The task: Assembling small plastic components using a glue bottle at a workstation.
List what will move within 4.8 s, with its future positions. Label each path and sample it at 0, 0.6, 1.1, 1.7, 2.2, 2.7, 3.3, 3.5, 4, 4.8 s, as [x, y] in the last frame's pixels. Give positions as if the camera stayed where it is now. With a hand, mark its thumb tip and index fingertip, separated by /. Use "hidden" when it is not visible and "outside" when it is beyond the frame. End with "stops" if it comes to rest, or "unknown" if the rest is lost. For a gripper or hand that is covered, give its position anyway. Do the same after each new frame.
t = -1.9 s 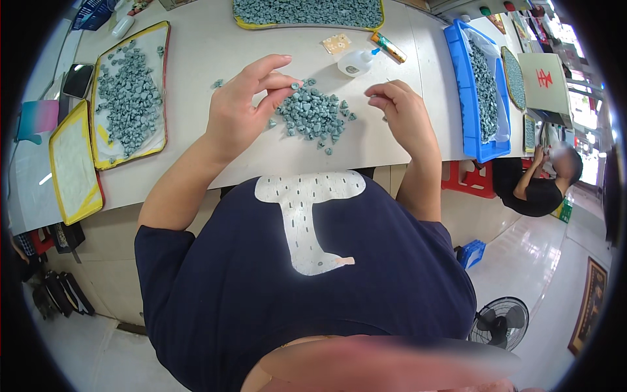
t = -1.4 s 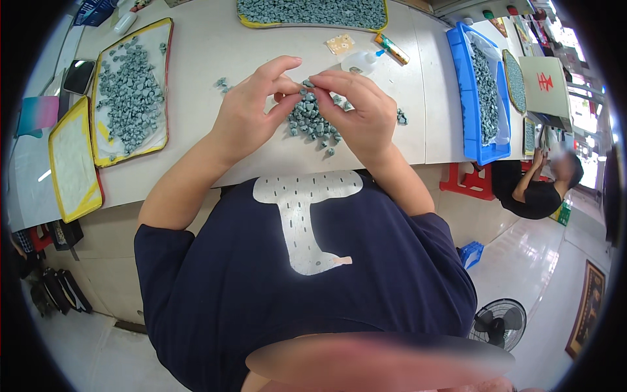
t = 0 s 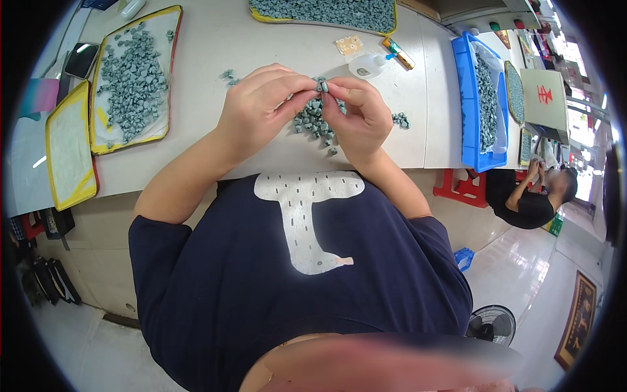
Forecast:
white glue bottle with blue nozzle: [367, 65] [367, 65] [367, 65] [367, 65] [373, 65] [381, 79] [367, 79] [366, 79] [402, 70] [366, 70]
small grey-green plastic cone: hidden hidden hidden hidden hidden [308, 75] [305, 78] [305, 79] [309, 83] [328, 95]
left hand: [308, 94]/[310, 83] [299, 100]/[314, 84] [290, 87]/[298, 75] [247, 85]/[245, 87] [306, 95]/[311, 89] [300, 72]/[315, 72] [296, 74]/[308, 69] [296, 75]/[309, 70] [302, 78]/[314, 73] [321, 88]/[332, 87]
right hand: [325, 95]/[329, 87] [324, 96]/[325, 85] [331, 92]/[332, 81] [374, 95]/[378, 90] [363, 68]/[371, 54] [364, 88]/[384, 62] [372, 85]/[373, 66] [378, 84]/[372, 66] [389, 76]/[403, 55] [413, 110]/[416, 104]

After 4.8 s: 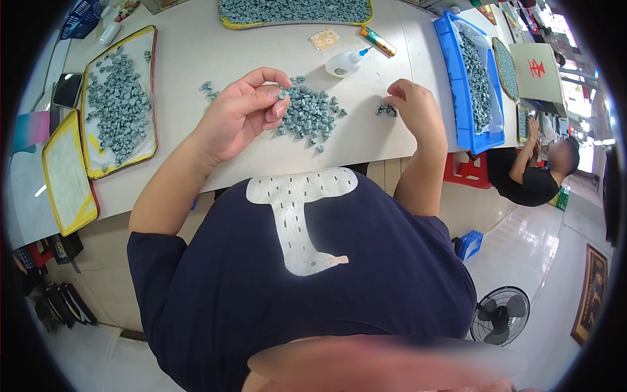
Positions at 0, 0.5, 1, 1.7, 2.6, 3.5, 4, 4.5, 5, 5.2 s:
small grey-green plastic cone: [283, 94] [277, 93] [270, 94] [262, 93] [252, 91] [256, 88] [263, 86] [293, 87] [328, 92] [331, 89]
small grey-green plastic cap: hidden hidden hidden [271, 87] [255, 88] [263, 86] [271, 85] [295, 87] [323, 94] [326, 92]
left hand: [274, 89]/[287, 85] [268, 90]/[282, 86] [263, 90]/[277, 86] [251, 89]/[266, 79] [240, 87]/[255, 74] [247, 92]/[254, 80] [259, 94]/[255, 87] [241, 83]/[237, 73] [218, 118]/[222, 109] [216, 116]/[218, 109]
right hand: [390, 96]/[393, 89] [387, 101]/[388, 95] [367, 106]/[367, 97] [280, 95]/[278, 83] [266, 101]/[262, 91] [267, 94]/[268, 89] [277, 91]/[274, 80] [301, 93]/[299, 84] [331, 95]/[317, 93] [335, 91]/[321, 97]

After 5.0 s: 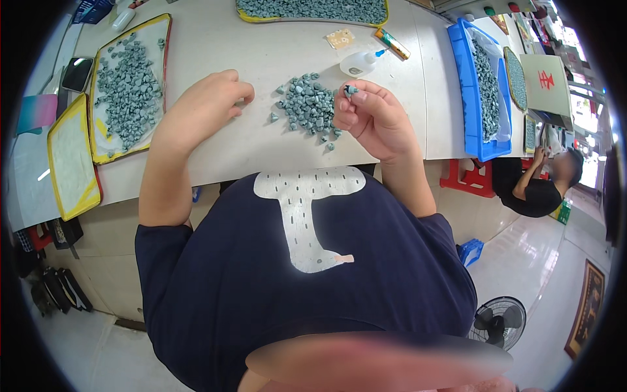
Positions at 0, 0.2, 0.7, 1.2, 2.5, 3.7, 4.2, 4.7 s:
white glue bottle with blue nozzle: [359, 63] [359, 63] [359, 63] [358, 63] [353, 75] [368, 66] stops
small grey-green plastic cone: hidden hidden hidden hidden [276, 74] [319, 79] [306, 83] [298, 81]
left hand: [237, 108]/[241, 100] [234, 106]/[237, 100] [231, 99]/[230, 96] [235, 93]/[235, 88] [270, 77]/[277, 72] [311, 79]/[320, 75] [298, 83]/[307, 79] [283, 80]/[295, 77]
right hand: [355, 93]/[342, 90] [359, 89]/[346, 94] [333, 95]/[337, 90] [354, 73]/[369, 68] [347, 81]/[344, 59] [405, 107]/[406, 97] [377, 101]/[374, 92] [314, 88]/[311, 76]

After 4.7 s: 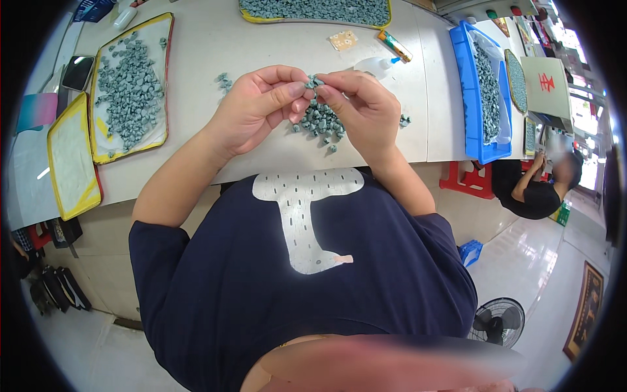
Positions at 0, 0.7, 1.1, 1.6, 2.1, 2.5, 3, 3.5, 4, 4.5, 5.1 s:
white glue bottle with blue nozzle: [373, 67] [373, 67] [373, 67] [373, 67] [373, 67] [373, 67] [387, 68] [381, 73] [379, 76] [378, 79] [374, 80]
left hand: [294, 84]/[306, 80] [298, 87]/[306, 79] [297, 94]/[301, 82] [297, 95]/[306, 86] [264, 86]/[269, 65] [234, 96]/[236, 75] [238, 84]/[238, 78] [217, 72]/[222, 65] [222, 70]/[226, 65] [223, 56]/[218, 56] [283, 71]/[289, 70]
right hand: [324, 92]/[321, 79] [325, 88]/[328, 83] [313, 92]/[319, 88] [317, 95]/[317, 82] [379, 107]/[382, 95] [366, 83]/[383, 62] [377, 65]/[380, 58] [370, 73]/[377, 61] [368, 77]/[376, 63] [368, 80]/[374, 66] [364, 84]/[370, 63]

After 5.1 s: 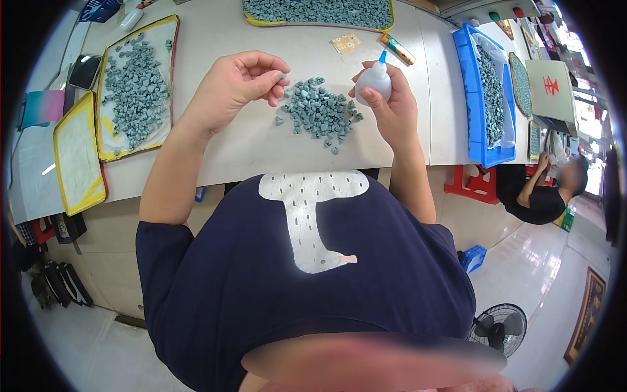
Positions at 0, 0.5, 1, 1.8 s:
white glue bottle with blue nozzle: [373, 83] [365, 84] [353, 84] [341, 76]
right hand: [359, 86]/[366, 66] [342, 98]/[358, 64] [348, 95]/[355, 69] [353, 82]/[345, 61]

